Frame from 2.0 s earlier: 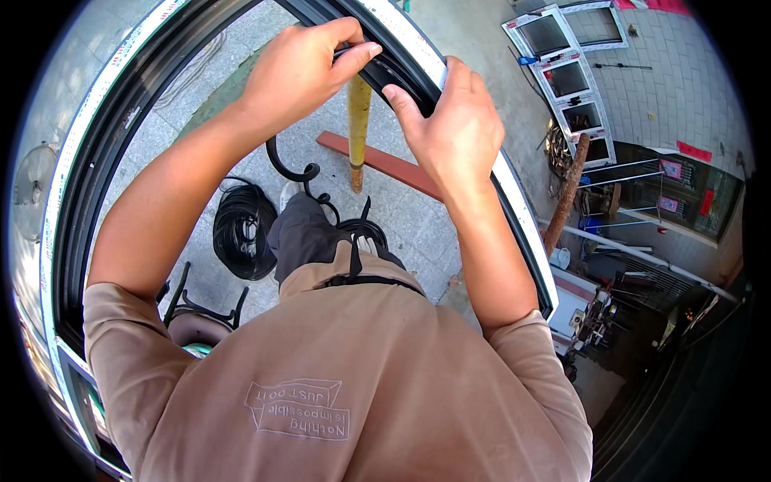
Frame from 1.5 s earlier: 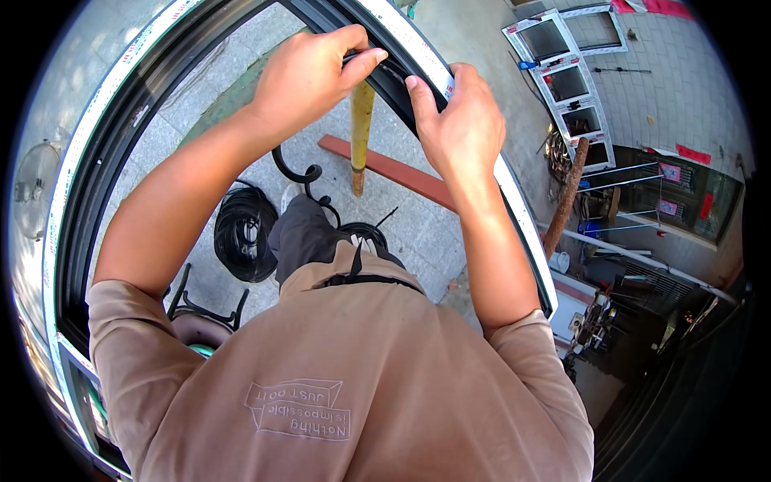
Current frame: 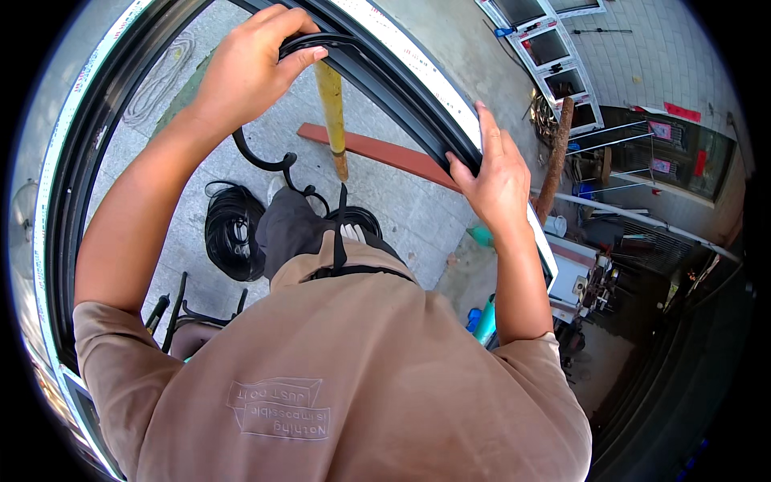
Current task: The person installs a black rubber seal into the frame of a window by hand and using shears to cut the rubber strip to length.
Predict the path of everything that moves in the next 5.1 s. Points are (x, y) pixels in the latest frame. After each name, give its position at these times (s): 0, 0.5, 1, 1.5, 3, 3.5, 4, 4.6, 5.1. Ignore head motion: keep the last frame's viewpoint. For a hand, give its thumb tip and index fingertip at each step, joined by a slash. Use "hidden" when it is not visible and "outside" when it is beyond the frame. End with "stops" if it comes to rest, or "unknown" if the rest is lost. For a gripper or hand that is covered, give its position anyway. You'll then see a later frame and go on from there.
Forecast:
black rubber seal strip: (325, 40) (322, 36) (318, 36) (314, 37) (321, 57) (289, 101) (274, 117) (235, 102) (81, 80)
left hand: (319, 53)/(312, 34) (313, 48)/(306, 30) (307, 50)/(300, 32) (306, 51)/(299, 32) (319, 72)/(313, 49) (271, 164)/(259, 160) (249, 186)/(241, 184) (295, 228)/(304, 212) unknown
right hand: (453, 161)/(482, 103) (472, 181)/(506, 143) (477, 190)/(509, 149) (480, 192)/(512, 169) (347, 77)/outside (348, 77)/outside (350, 73)/outside (352, 75)/outside (343, 67)/outside

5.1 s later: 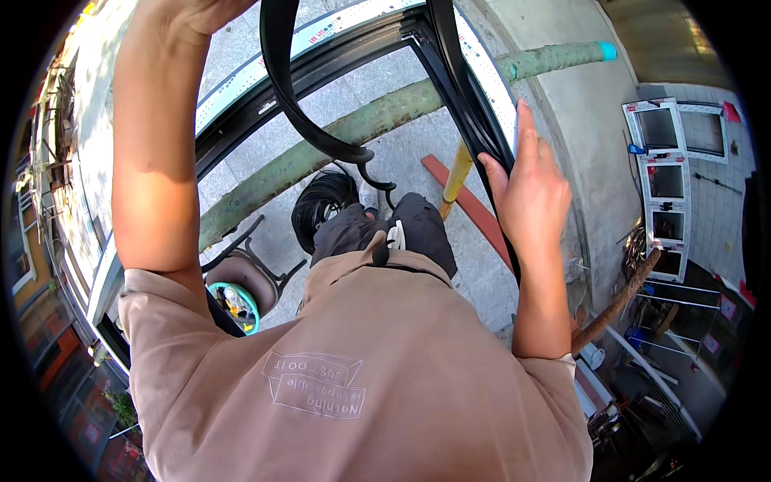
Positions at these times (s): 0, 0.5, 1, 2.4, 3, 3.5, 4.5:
black rubber seal strip: (279, 60) outside (354, 16) (372, 194) (364, 145) (426, 118) (463, 111)
left hand: outside outside (316, 68)/(322, 18) (259, 217)/(260, 202) (258, 183)/(288, 207) (407, 140)/(399, 131) (453, 122)/(449, 110)
right hand: (487, 161)/(523, 102) (486, 165)/(525, 107) (485, 166)/(527, 107) (487, 159)/(528, 112) (487, 161)/(527, 113) (488, 160)/(528, 112) (485, 154)/(527, 129)

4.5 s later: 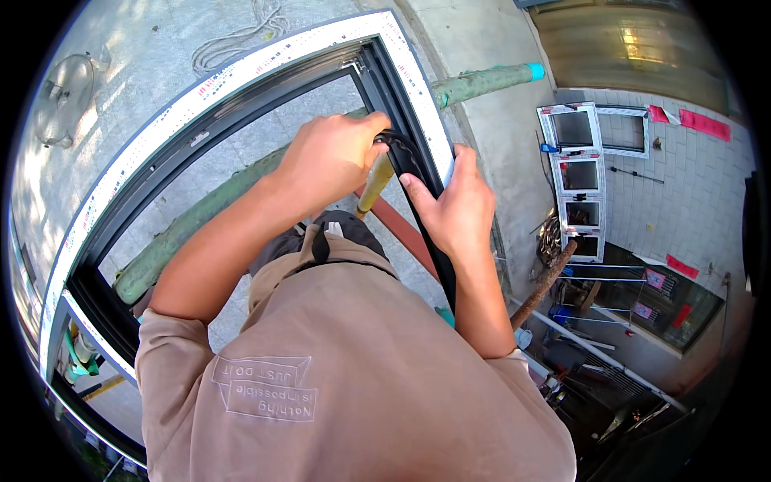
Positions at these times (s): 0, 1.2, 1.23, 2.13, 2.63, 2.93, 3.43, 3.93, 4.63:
black rubber seal strip: (393, 139) (405, 122) (405, 122) (402, 121) (401, 122) (394, 116) (346, 164) (305, 177) (298, 82)
left hand: (383, 151)/(379, 138) (397, 128)/(379, 113) (397, 127)/(379, 112) (394, 130)/(384, 108) (390, 130)/(382, 107) (384, 125)/(379, 104) (343, 205)/(334, 195) (278, 243)/(273, 239) (274, 132)/(260, 140)
right hand: (413, 180)/(454, 154) (408, 149)/(449, 122) (407, 147)/(447, 121) (426, 192)/(467, 134) (412, 184)/(461, 116) (401, 143)/(436, 75) (405, 131)/(422, 66) (414, 122)/(423, 62) (399, 133)/(424, 68)

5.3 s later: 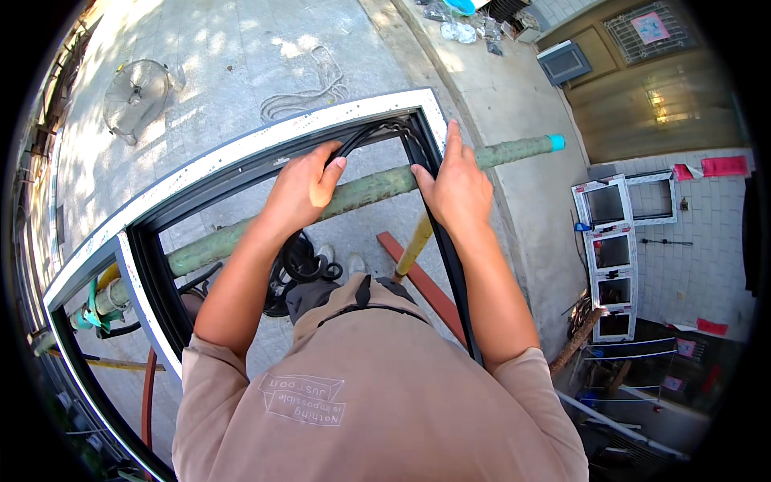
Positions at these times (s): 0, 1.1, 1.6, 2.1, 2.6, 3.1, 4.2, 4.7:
black rubber seal strip: (361, 134) (374, 143) (375, 143) (374, 142) (372, 141) (372, 141) (378, 143) (378, 143)
left hand: (341, 162)/(336, 140) (346, 171)/(347, 157) (346, 168)/(349, 153) (348, 165)/(349, 153) (344, 166)/(347, 152) (344, 164)/(346, 153) (356, 166)/(356, 154) (357, 167)/(358, 151)
right hand: (421, 173)/(460, 123) (435, 162)/(462, 128) (435, 171)/(467, 126) (437, 177)/(469, 132) (436, 190)/(472, 144) (442, 198)/(477, 164) (429, 156)/(461, 112) (425, 147)/(458, 120)

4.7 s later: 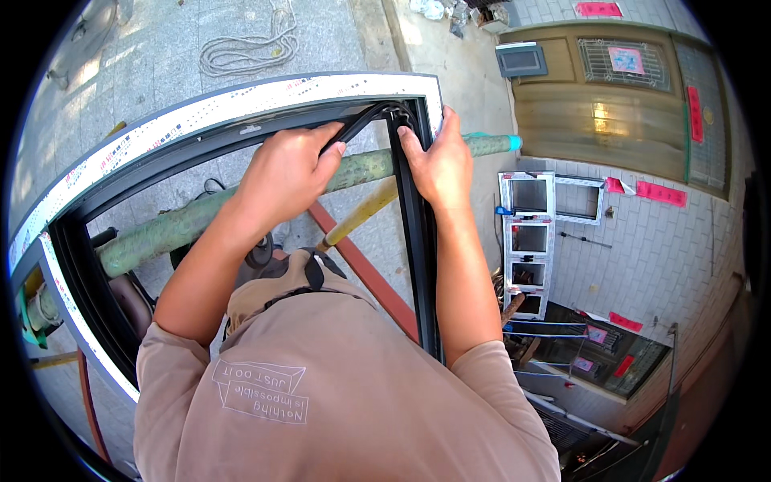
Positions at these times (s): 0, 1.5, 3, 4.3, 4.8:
black rubber seal strip: (361, 119) (315, 89) (242, 190) (340, 95) (349, 98)
left hand: (341, 147)/(340, 126) (319, 125)/(303, 104) (320, 114)/(306, 95) (330, 151)/(320, 115) (329, 181)/(319, 151)
right hand: (407, 132)/(445, 111) (388, 118)/(418, 112) (402, 116)/(433, 101) (399, 99)/(432, 86) (395, 88)/(434, 54)

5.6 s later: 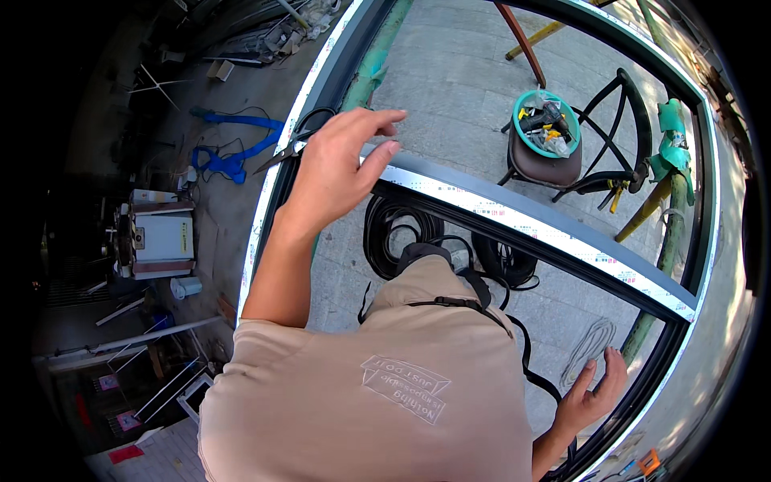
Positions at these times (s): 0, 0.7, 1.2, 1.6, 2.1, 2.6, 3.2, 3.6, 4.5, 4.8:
black rubber seal strip: (540, 381) (540, 381) (540, 381) (540, 381) (540, 381) (567, 436) (559, 449) stops
black-handled metal shears: (293, 147) (315, 122) (454, 62) (588, 389) outside outside outside outside outside outside
left hand: (394, 156)/(403, 125) (317, 122)/(322, 96) (421, 60)/(492, 38) (526, 403)/(526, 430) outside (565, 454)/(576, 447) (556, 468)/(561, 451) stops
right hand: (596, 366)/(610, 354) (559, 365)/(568, 355) (540, 370)/(552, 356) (552, 393)/(538, 372) outside (509, 480)/outside (510, 476)/(504, 481) stops

